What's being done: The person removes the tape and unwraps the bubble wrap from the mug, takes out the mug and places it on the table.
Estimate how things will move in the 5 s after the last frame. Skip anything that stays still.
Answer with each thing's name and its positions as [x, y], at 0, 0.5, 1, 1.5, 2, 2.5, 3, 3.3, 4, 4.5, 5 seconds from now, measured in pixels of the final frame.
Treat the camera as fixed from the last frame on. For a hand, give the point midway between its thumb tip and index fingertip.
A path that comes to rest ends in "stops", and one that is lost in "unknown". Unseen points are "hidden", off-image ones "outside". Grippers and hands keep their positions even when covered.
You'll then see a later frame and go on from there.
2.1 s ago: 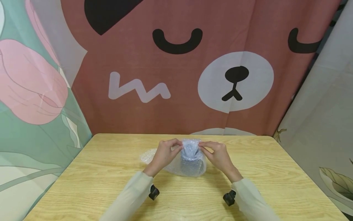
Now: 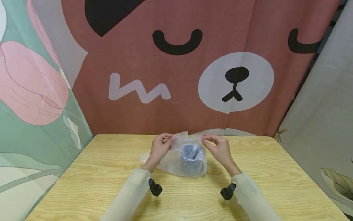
left hand: [176, 138] [176, 139] [174, 138] [172, 138] [170, 139] [168, 140] [167, 141] stops
right hand: [204, 141] [202, 137] [198, 134] [194, 135] [195, 140] [197, 146] [196, 149] [196, 149] [197, 150] [197, 149] [199, 144]

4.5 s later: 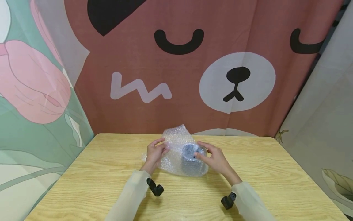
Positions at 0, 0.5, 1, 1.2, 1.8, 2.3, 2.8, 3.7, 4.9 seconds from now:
left hand: [167, 142] [165, 141] [167, 144] [173, 149] [184, 155] [188, 156] [189, 155] unknown

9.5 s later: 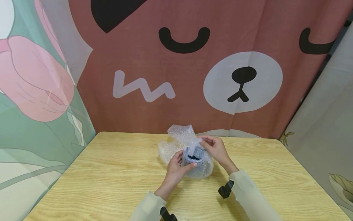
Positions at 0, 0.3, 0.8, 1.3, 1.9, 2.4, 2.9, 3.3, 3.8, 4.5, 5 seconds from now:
clear bubble wrap sheet: [186, 151] [186, 151] [187, 151] [187, 152] [187, 152] [187, 152] [187, 152] [187, 152] [189, 150] [193, 149] [196, 149]
right hand: [201, 140] [202, 138] [204, 137] [202, 138] [201, 146] [203, 156] [206, 161] [206, 158] [209, 151] [215, 148] [220, 148]

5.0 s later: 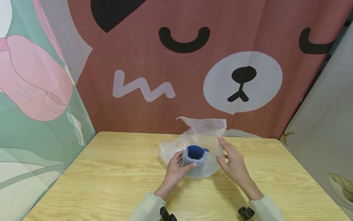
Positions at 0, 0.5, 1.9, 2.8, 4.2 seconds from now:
clear bubble wrap sheet: [195, 149] [199, 148] [205, 148] stops
right hand: [220, 147] [224, 149] [238, 152] [244, 157] [244, 165]

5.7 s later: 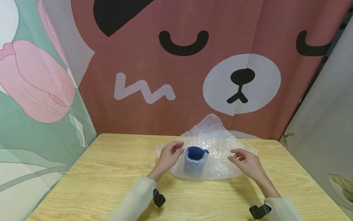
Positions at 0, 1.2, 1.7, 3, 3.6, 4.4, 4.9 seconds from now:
left hand: [185, 146] [190, 149] [189, 149] [187, 150] [185, 149] [182, 152] [180, 153]
right hand: [231, 154] [209, 157] [207, 156] [208, 157] [209, 157] [209, 159] [212, 160]

